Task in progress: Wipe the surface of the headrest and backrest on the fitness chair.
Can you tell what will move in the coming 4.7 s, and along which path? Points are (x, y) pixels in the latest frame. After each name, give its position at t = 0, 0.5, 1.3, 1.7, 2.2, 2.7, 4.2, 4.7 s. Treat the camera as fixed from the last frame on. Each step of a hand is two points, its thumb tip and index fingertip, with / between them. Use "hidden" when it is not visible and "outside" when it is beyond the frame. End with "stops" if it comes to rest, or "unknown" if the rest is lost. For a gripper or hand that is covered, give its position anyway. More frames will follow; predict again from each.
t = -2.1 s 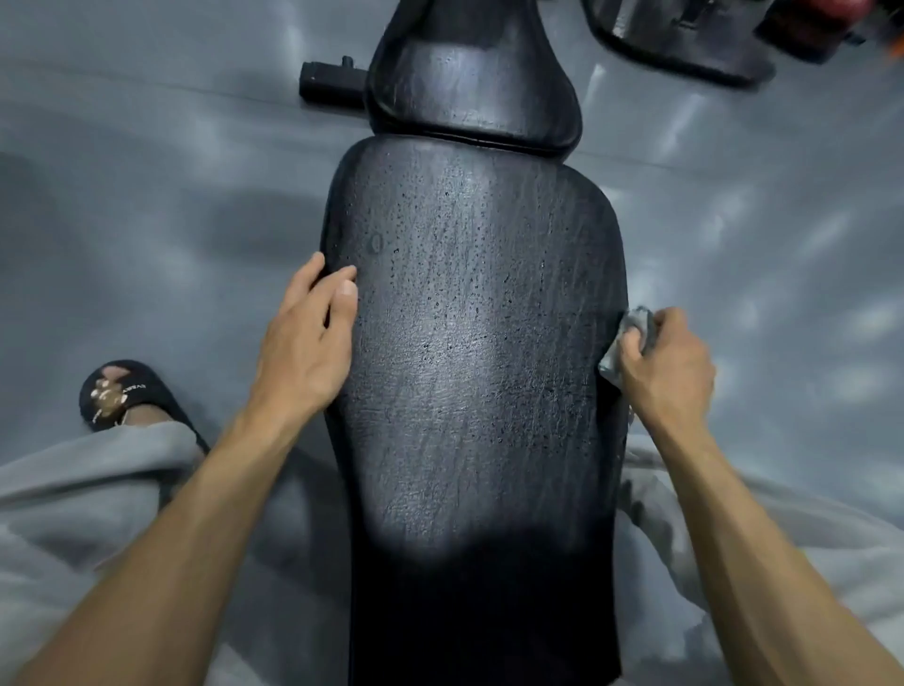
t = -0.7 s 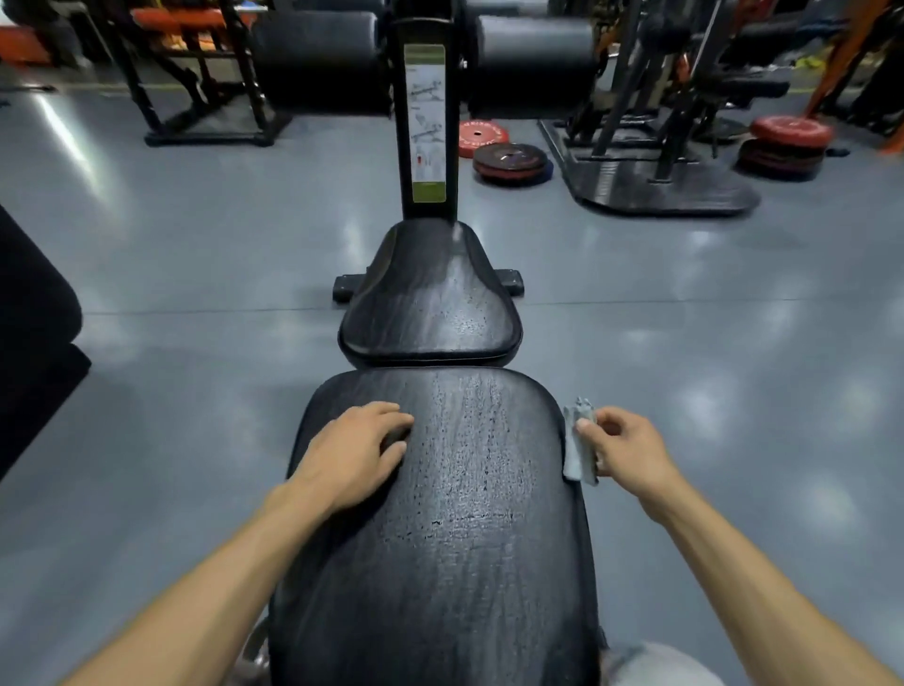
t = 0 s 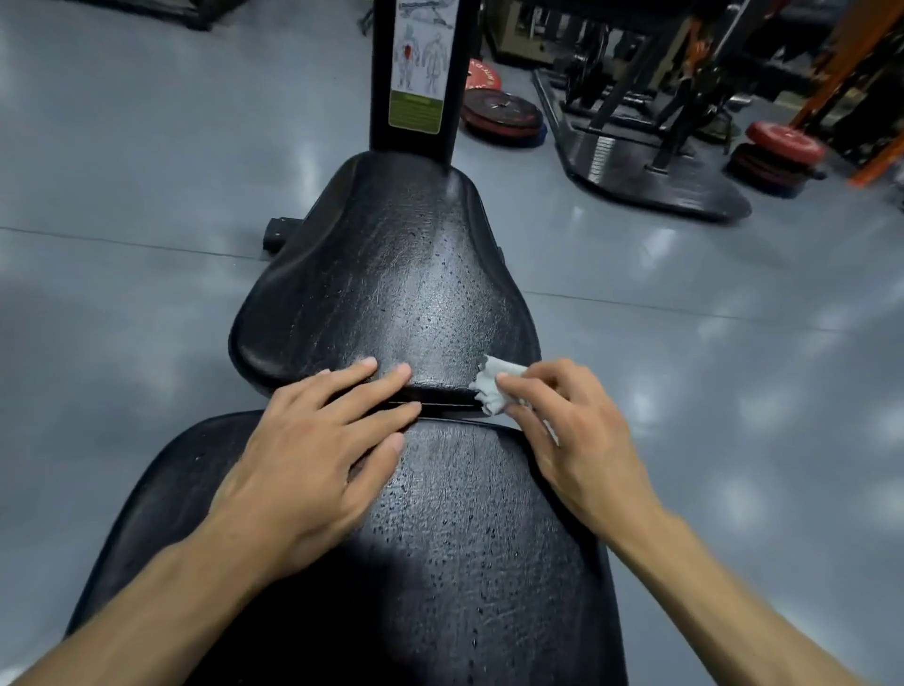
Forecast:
small grey cloth: (496, 385) (487, 257) (470, 223) (446, 403) (445, 218) (396, 375) (288, 309) (308, 220)
left hand: (397, 437)/(414, 410) (394, 436)/(416, 412) (395, 431)/(414, 413) (396, 435)/(416, 417) (393, 432)/(411, 413) (371, 425)/(389, 403) (211, 388)/(234, 339) (197, 391)/(213, 334)
right hand: (515, 402)/(509, 382) (503, 274)/(498, 268) (474, 232)/(477, 229) (467, 408)/(454, 410) (454, 223)/(456, 218) (421, 383)/(411, 384) (307, 323)/(302, 315) (302, 215)/(314, 213)

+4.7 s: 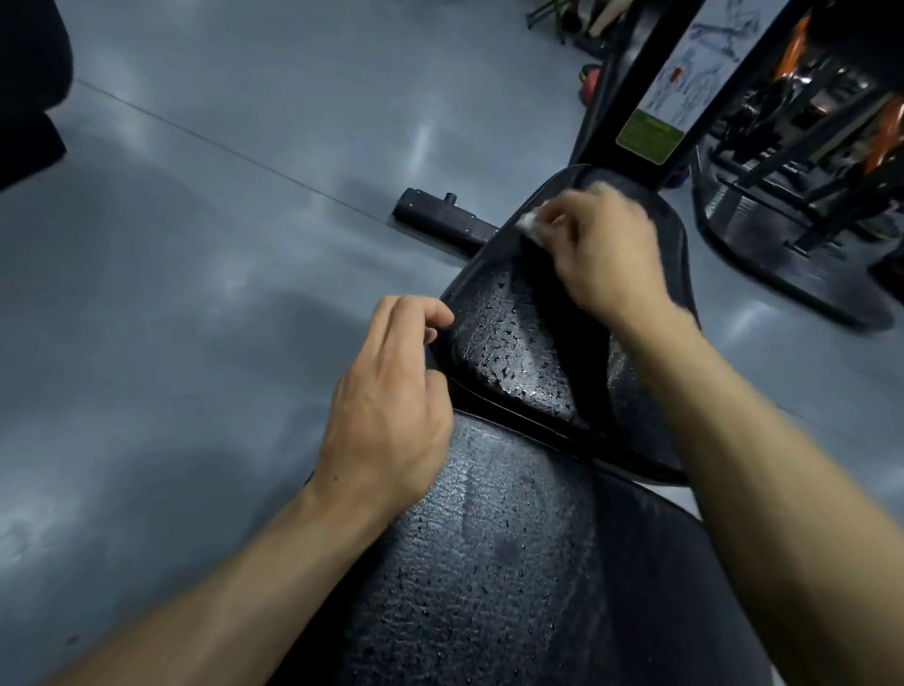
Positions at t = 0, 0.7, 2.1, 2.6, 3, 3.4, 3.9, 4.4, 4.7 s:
small grey cloth: (534, 225) (414, 319) (481, 297) (538, 175) (514, 243) (582, 143) (561, 302) (644, 169) (632, 345)
left hand: (416, 374)/(447, 322) (401, 371)/(417, 288) (466, 388)/(475, 278) (479, 366)/(472, 298) (480, 351)/(473, 297) (528, 284)/(523, 241) (521, 296)/(511, 250) (522, 294)/(516, 243) (524, 296)/(517, 245)
right hand: (534, 220)/(539, 219) (429, 346)/(426, 338) (488, 374)/(457, 323) (588, 203)/(546, 183) (564, 301)/(511, 261) (616, 171)/(579, 149) (626, 373)/(570, 321) (682, 225)/(656, 167) (649, 446)/(633, 360)

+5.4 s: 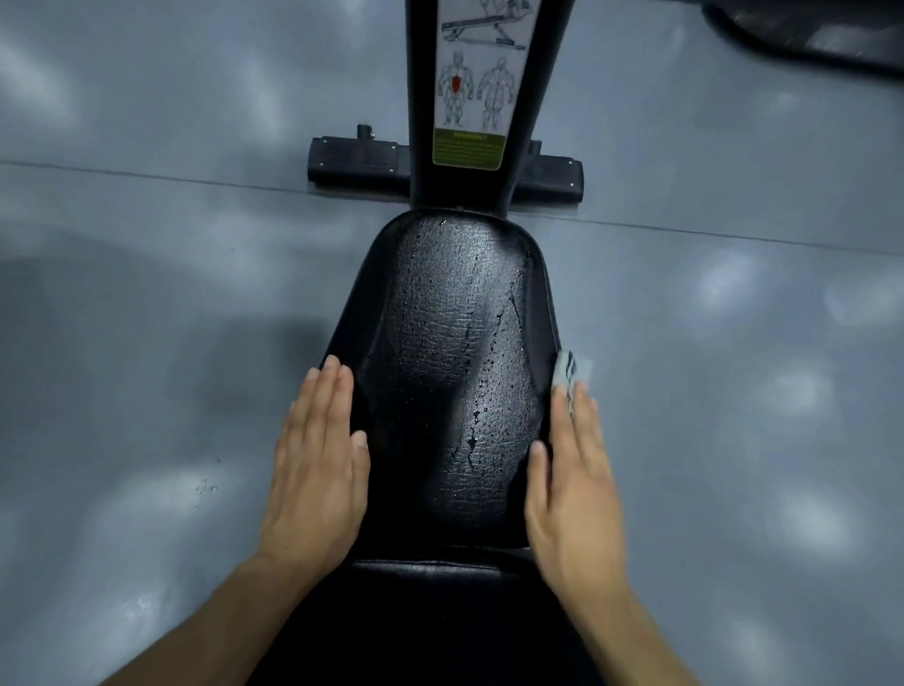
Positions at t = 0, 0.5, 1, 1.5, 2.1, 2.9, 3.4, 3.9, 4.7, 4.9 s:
small grey cloth: (572, 373) (592, 391) (489, 137) (435, 192) (413, 186) (532, 217) (524, 219) (532, 201) (509, 203) (522, 145)
left hand: (357, 431)/(345, 371) (392, 270)/(356, 254) (390, 268)/(362, 250) stops
right hand: (543, 438)/(563, 384) (570, 397)/(581, 377) (497, 138)/(476, 113) (464, 186)/(423, 191) (433, 184)/(391, 179) (533, 221)/(535, 212) (518, 206)/(531, 202) (532, 211)/(545, 185) (514, 204)/(512, 175) (537, 149)/(531, 119)

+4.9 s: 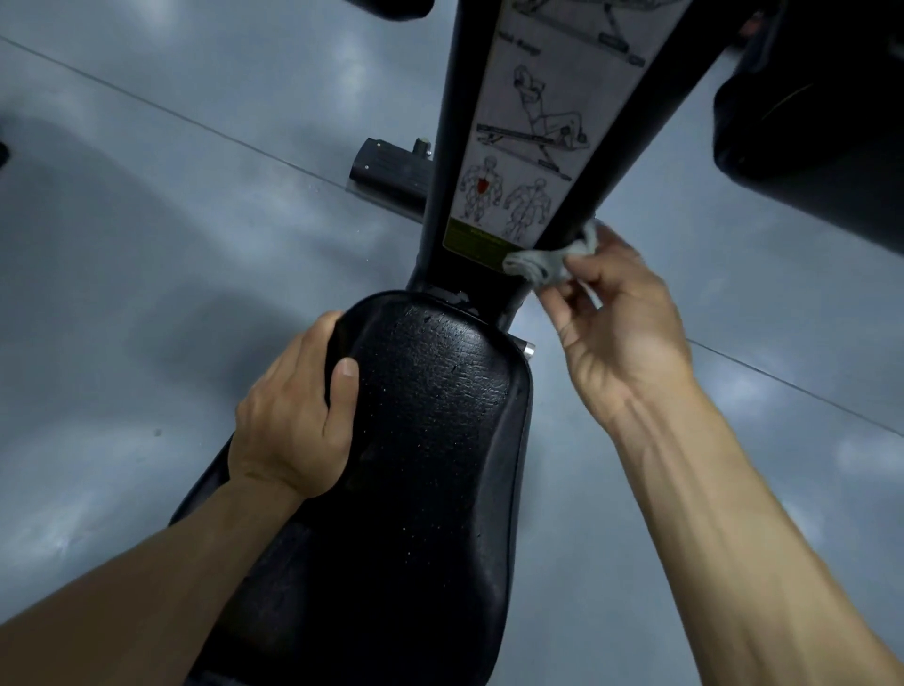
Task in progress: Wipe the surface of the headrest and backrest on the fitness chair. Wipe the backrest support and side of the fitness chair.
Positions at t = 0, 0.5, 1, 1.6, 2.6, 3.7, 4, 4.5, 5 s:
small grey cloth: (548, 262) (566, 232) (576, 221) (543, 279) (604, 175) (607, 52) (497, 239) (466, 272) (427, 248)
left hand: (343, 355)/(336, 317) (345, 358)/(334, 314) (345, 356)/(338, 316) (360, 375)/(350, 304) (373, 407)/(373, 321) (356, 397)/(362, 323) (359, 390)/(359, 321) (356, 408)/(360, 323) (354, 407)/(359, 322)
right hand: (561, 275)/(569, 234) (570, 248)/(584, 214) (575, 234)/(596, 199) (565, 251)/(577, 223) (662, 144)/(660, 128) (638, 125)/(627, 112) (535, 293)/(513, 279) (501, 306)/(489, 292) (472, 271)/(448, 256)

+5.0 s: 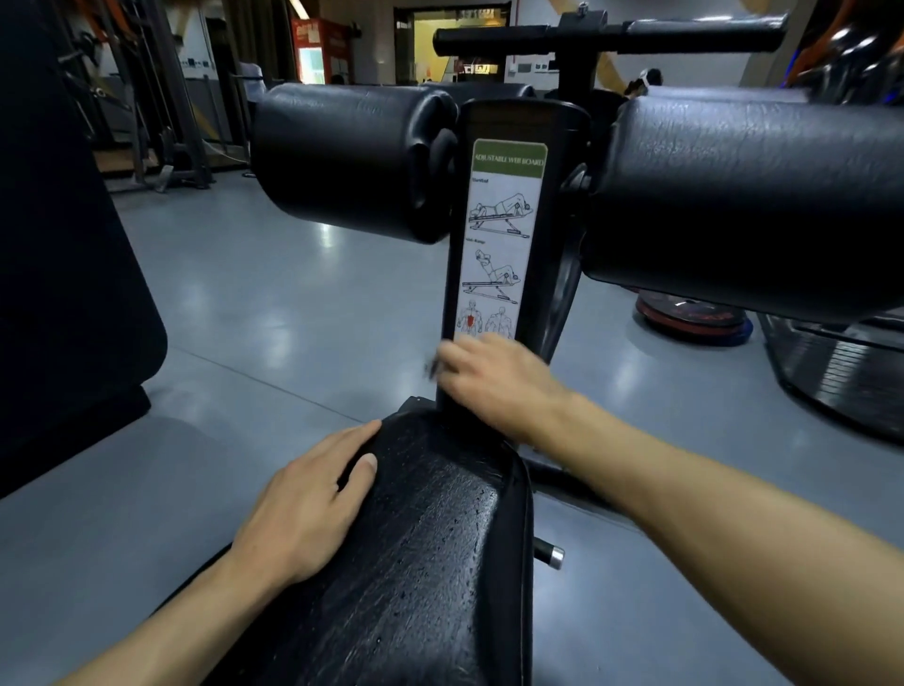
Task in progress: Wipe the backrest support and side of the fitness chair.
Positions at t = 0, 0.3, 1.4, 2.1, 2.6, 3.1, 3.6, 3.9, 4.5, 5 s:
small grey cloth: (436, 368) (429, 286) (372, 354) (425, 260) (448, 282) (440, 318) (434, 405) (440, 401) (523, 428) hidden
left hand: (368, 457)/(382, 419) (367, 455)/(381, 419) (386, 336)/(363, 326) (435, 275)/(420, 259) (449, 294)/(441, 271) (442, 327)/(436, 312) (432, 416)/(431, 418) (443, 404)/(434, 406) (525, 426)/(525, 423) (557, 399)/(561, 404)
right hand: (467, 381)/(452, 379) (454, 326)/(433, 309) (439, 400)/(431, 387) (432, 413)/(424, 406) (430, 415)/(417, 411) (425, 414)/(414, 416) (502, 446)/(487, 434) (521, 508)/(505, 460) (611, 664)/(603, 642) (649, 682)/(640, 668)

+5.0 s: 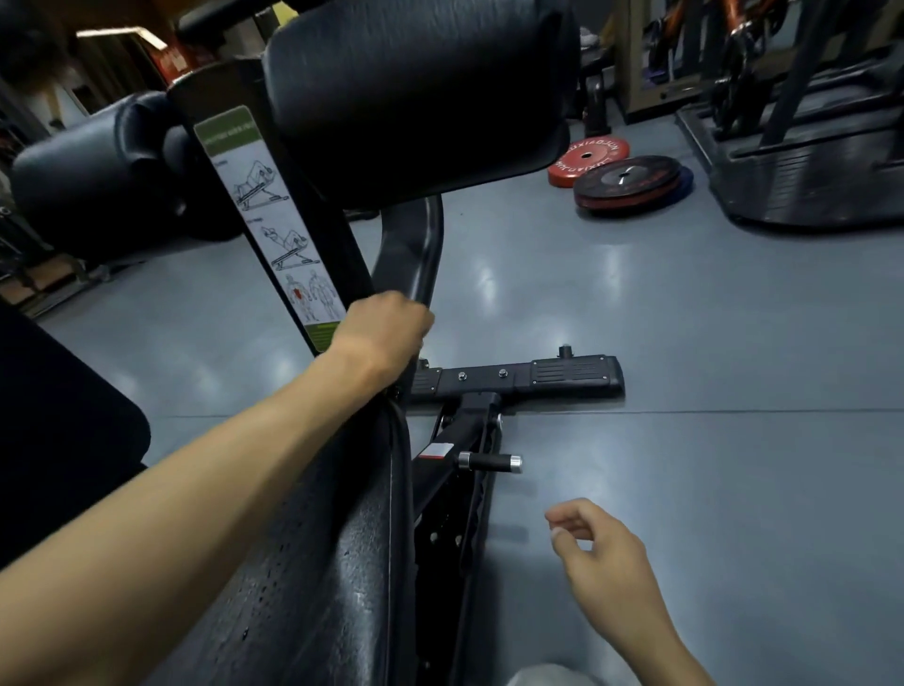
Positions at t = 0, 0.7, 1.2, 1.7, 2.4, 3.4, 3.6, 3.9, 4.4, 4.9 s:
small grey cloth: hidden hidden (516, 500) (491, 476) (397, 449) (346, 481) (331, 505) (352, 454) (534, 395) (469, 389)
left hand: (408, 330)/(415, 332) (444, 436)/(454, 430) (500, 467)/(515, 463) (453, 448)/(471, 446) (392, 490)/(415, 430) (304, 466)/(314, 468) (305, 458)/(318, 462) (324, 415)/(330, 416) (288, 418)/(274, 434) (331, 435)/(290, 416)
right hand: (558, 535)/(545, 527) (543, 531)/(530, 524) (532, 467)/(512, 475) (510, 459)/(499, 438) (428, 439)/(391, 388) (355, 422)/(363, 460) (337, 463)/(338, 486) (358, 440)/(343, 445) (532, 379)/(524, 395) (463, 370)/(463, 406)

